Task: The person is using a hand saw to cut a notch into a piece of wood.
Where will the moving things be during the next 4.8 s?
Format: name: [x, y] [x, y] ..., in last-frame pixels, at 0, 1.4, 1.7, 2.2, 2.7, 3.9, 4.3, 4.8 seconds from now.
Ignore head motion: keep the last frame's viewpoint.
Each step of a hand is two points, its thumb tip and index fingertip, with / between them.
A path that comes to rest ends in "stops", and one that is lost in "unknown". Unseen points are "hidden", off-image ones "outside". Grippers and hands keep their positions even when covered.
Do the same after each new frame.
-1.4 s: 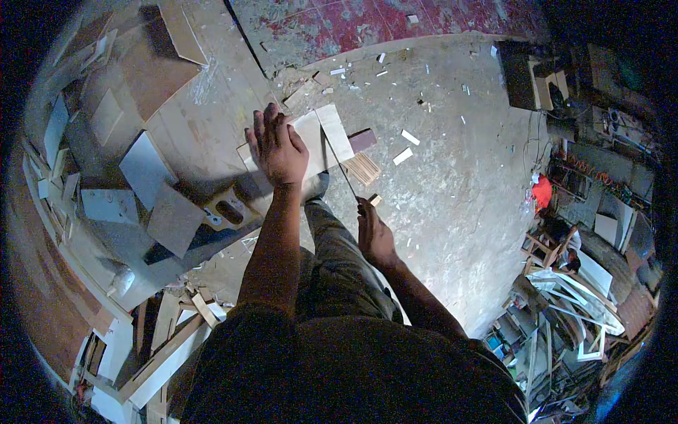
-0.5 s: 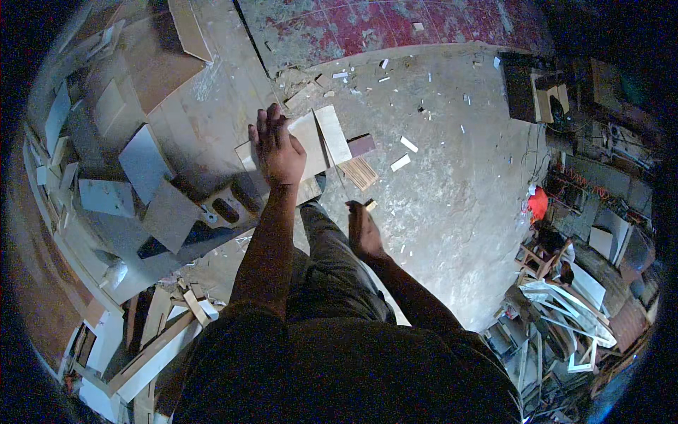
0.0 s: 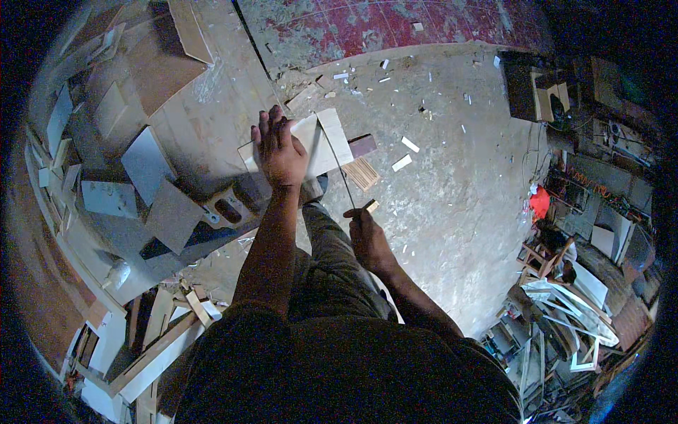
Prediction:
thin dark hacksaw: [342, 175] [325, 180] [334, 174] [369, 131] [343, 111] [366, 102] [334, 149] [356, 125]
right hand: [353, 223]/[350, 214] [326, 224]/[330, 216] [344, 222]/[355, 205] [365, 179]/[368, 174] [321, 141]/[346, 130] [357, 154]/[357, 150] [343, 183]/[341, 172] [344, 164]/[345, 163]

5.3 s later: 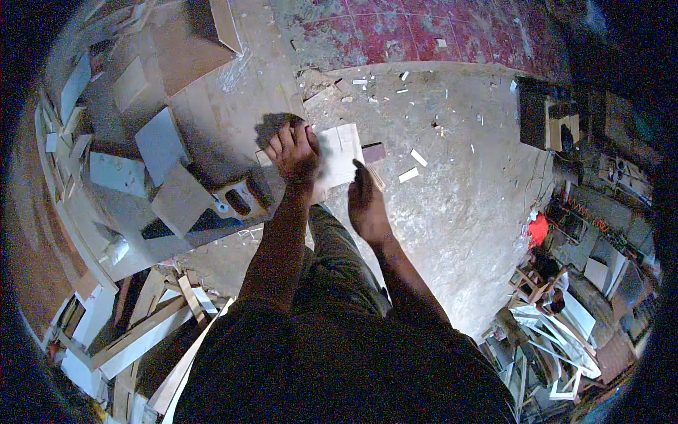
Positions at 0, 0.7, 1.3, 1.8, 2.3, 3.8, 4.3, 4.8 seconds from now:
pale rectangular plywood board: [320, 159] [325, 158] [325, 156] [323, 156] [324, 156] [335, 148] [327, 149] [329, 148]
thin dark hacksaw: [356, 151] [328, 144] [322, 142] [321, 142] [321, 141] [319, 128] [310, 133] [318, 136]
right hand: [355, 184]/[360, 161] [337, 192]/[342, 156] [330, 198]/[337, 157] [328, 196]/[337, 157] [326, 193]/[334, 157] [319, 175]/[329, 145] [322, 176]/[328, 148] [326, 183]/[329, 155]

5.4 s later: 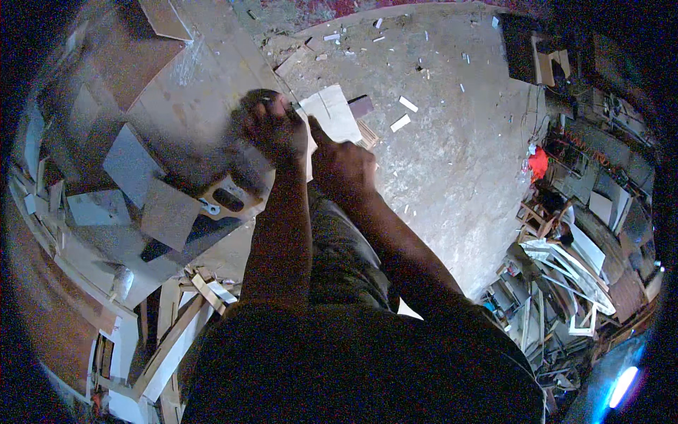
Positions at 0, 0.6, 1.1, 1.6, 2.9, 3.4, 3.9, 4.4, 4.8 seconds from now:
thin dark hacksaw: [302, 108] [302, 109] [300, 103] [305, 110] [303, 117] [302, 105] [306, 117] [308, 128] [310, 124]
right hand: [319, 156]/[313, 119] [319, 157]/[313, 121] [319, 154]/[313, 119] [320, 156]/[314, 124] [318, 160]/[321, 129] [319, 154]/[314, 117] [325, 162]/[318, 123] [329, 173]/[321, 129] [326, 171]/[322, 127]

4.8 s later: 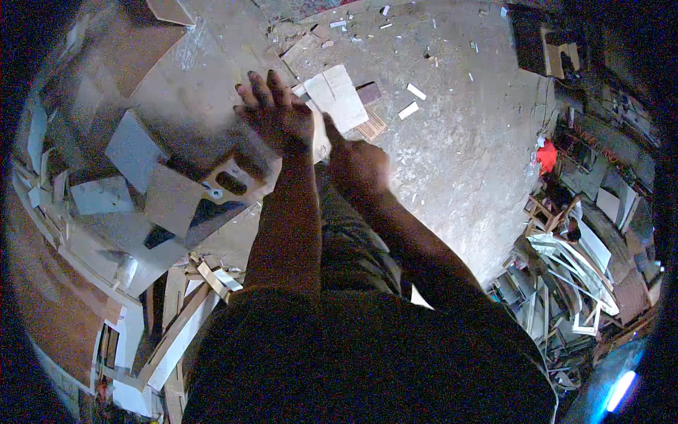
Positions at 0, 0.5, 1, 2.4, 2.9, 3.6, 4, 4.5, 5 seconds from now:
thin dark hacksaw: [315, 105] [317, 112] [313, 96] [324, 119] [336, 128] [320, 112] [321, 121] [319, 111] [321, 113]
right hand: [331, 152]/[327, 108] [334, 165]/[331, 122] [329, 153]/[324, 110] [336, 168]/[337, 125] [354, 183]/[349, 140] [336, 163]/[330, 120] [329, 174]/[337, 132] [337, 168]/[334, 123] [332, 163]/[332, 120]

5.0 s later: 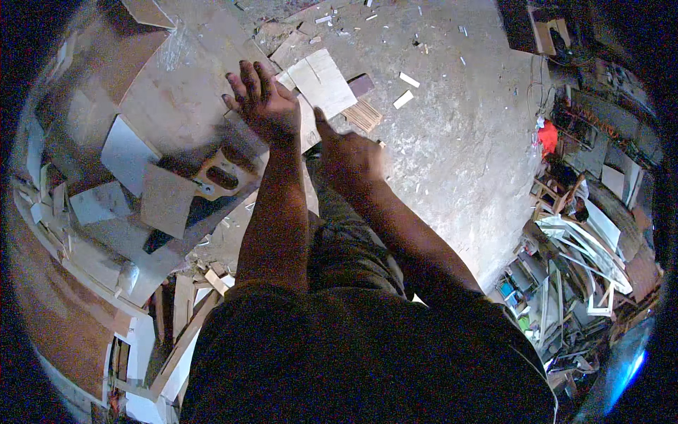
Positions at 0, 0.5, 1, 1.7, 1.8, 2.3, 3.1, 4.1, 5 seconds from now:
pale rectangular plywood board: [303, 99] [304, 99] [303, 102] [302, 112] [293, 112] [270, 173] [274, 226] [248, 226] [262, 263]
thin dark hacksaw: [306, 100] [304, 96] [306, 100] [322, 118] [310, 124] [273, 194] [314, 270] [289, 309] [259, 357]
left hand: [276, 83]/[261, 62] [275, 84]/[263, 64] [279, 87]/[266, 62] [275, 112]/[246, 92] [261, 131]/[237, 124] [243, 206]/[216, 191] [255, 281]/[230, 265] [238, 287]/[217, 261] [249, 315]/[218, 281]
right hand: [323, 149]/[318, 106] [327, 146]/[318, 104] [324, 140]/[321, 106] [348, 169]/[343, 141] [359, 177]/[355, 141] [354, 219]/[345, 189] [374, 260]/[368, 224] [356, 282]/[342, 264] [340, 319]/[323, 298]

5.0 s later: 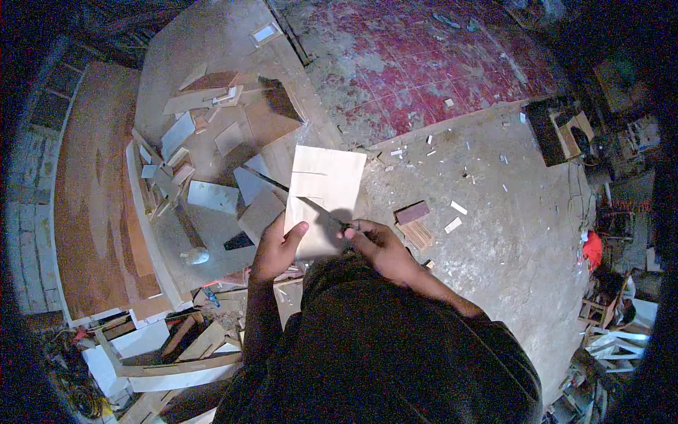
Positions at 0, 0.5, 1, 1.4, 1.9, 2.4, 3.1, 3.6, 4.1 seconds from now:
pale rectangular plywood board: [324, 199] [327, 196] [271, 199] [262, 204] [292, 203] [297, 211] [300, 214] [304, 203] [305, 207]
thin dark hacksaw: [309, 202] [289, 210] [360, 183] [352, 197] [329, 183] [279, 152] stops
left hand: [305, 222]/[299, 207] [308, 233]/[304, 221] [257, 230]/[257, 219] [254, 230]/[254, 219] [274, 221]/[275, 208] [275, 207]/[287, 200] [277, 215]/[289, 198] [295, 205]/[293, 192] [292, 203]/[292, 195]
right hand: [347, 234]/[343, 235] [341, 241]/[339, 231] [374, 205]/[376, 204] [354, 209]/[357, 195] [304, 197]/[305, 195] [312, 197]/[310, 204] [318, 202]/[313, 208] [313, 202]/[324, 187] [310, 201]/[324, 181]

